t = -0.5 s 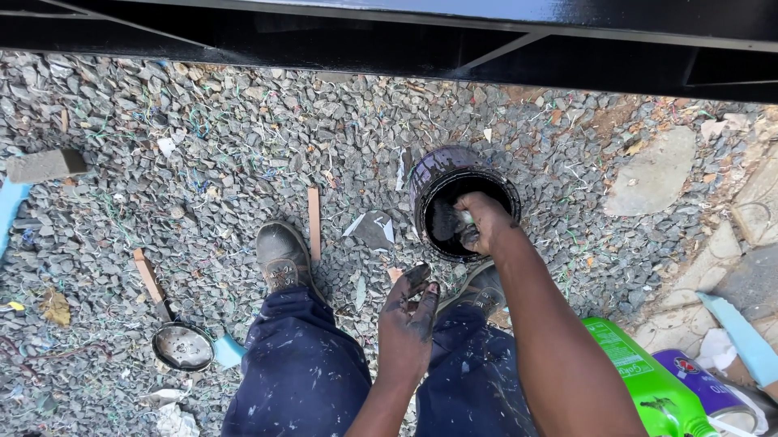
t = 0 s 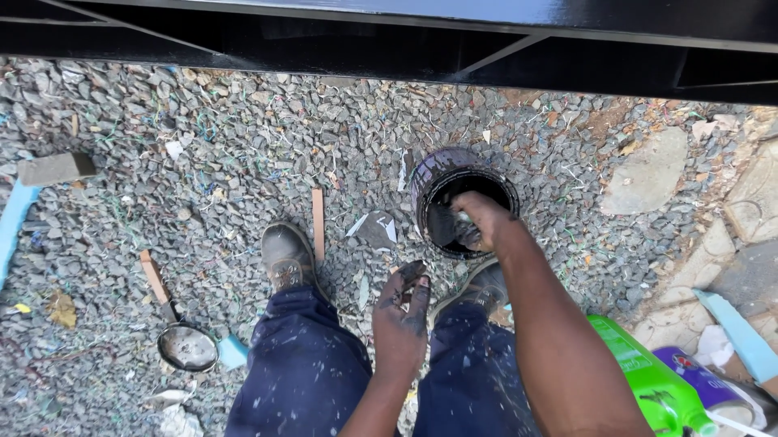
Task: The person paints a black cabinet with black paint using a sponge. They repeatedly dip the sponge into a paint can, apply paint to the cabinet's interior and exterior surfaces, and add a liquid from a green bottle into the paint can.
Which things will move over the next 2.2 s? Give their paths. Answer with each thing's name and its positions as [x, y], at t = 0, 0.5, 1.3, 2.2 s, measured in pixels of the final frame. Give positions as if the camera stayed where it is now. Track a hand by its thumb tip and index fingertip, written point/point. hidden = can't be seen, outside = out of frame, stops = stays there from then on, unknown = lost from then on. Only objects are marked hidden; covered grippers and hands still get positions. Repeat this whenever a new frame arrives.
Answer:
paint-soaked black sponge: [449, 225] [547, 320] outside outside
left hand: [426, 282]/[418, 269] [418, 423]/[424, 384] unknown
right hand: [457, 207]/[457, 212] [579, 346]/[576, 290] outside outside

